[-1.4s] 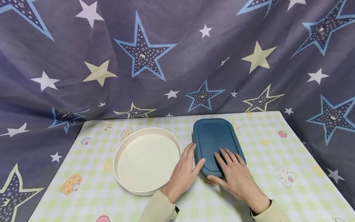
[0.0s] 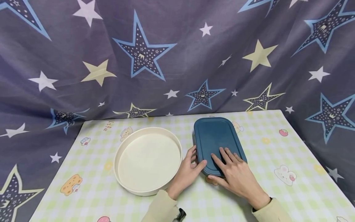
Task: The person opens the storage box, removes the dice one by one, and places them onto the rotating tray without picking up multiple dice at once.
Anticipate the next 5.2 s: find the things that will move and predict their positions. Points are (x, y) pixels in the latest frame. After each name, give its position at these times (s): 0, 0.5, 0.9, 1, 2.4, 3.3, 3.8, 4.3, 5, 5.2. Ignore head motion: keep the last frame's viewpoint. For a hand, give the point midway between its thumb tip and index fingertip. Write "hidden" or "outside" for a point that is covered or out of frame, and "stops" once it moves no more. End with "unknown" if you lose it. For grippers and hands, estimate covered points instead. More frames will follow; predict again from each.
dark teal box lid: (219, 145) (220, 144) (220, 144) (220, 144) (226, 137) (236, 130) (241, 131) (247, 131) (251, 141) (252, 142)
right hand: (205, 165) (205, 162) (207, 161) (208, 161) (222, 152) (240, 145) (249, 142) (259, 141) (267, 141) (270, 143)

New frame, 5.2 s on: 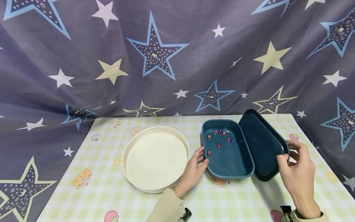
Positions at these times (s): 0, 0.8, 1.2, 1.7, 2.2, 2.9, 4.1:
dark teal box lid: (263, 144) (267, 152) (266, 157) stops
left hand: (201, 152) (201, 152) (201, 152) (201, 152) (198, 152) (184, 149) (135, 154)
right hand: (281, 146) (281, 152) (280, 155) (268, 148) (249, 141) (230, 142) (210, 145)

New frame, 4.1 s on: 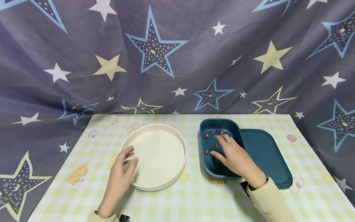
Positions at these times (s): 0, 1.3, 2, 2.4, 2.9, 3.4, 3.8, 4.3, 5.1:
red die with white pips: (207, 136) (207, 136) (207, 136) (207, 136) (207, 136) (206, 137) (207, 135) (207, 130) (200, 125)
left hand: (131, 151) (113, 153) (118, 155) stops
right hand: (208, 144) (203, 137) (204, 133) (203, 134) (202, 135) (202, 137) (202, 135) (202, 130) (194, 125)

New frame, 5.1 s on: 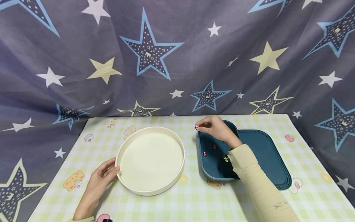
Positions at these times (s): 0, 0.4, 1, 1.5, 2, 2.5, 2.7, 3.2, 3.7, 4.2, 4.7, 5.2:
red die with white pips: (197, 127) (191, 127) (182, 130) (176, 132) (170, 135) (165, 142) (164, 145) (162, 149) stops
right hand: (192, 127) (186, 128) (177, 130) (171, 132) (166, 135) (160, 142) (159, 145) (157, 149) (158, 145) (162, 139) (170, 134) (181, 132)

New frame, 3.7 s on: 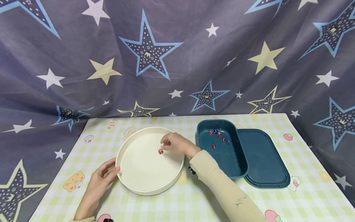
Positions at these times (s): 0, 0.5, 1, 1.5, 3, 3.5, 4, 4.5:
right hand: (158, 145) (162, 139) (170, 133) (181, 131) (204, 136) (207, 141) (209, 145) (209, 147)

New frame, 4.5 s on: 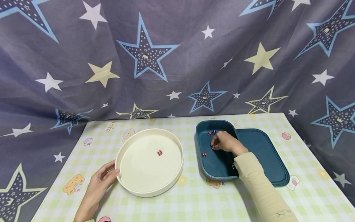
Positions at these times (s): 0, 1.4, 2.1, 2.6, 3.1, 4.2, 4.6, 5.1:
red die with white pips: (213, 147) (196, 136) (179, 141) (173, 147) (168, 156) (165, 161) stops
right hand: (208, 147) (190, 137) (174, 141) (169, 147) (163, 156) (163, 153) (169, 149) (178, 147)

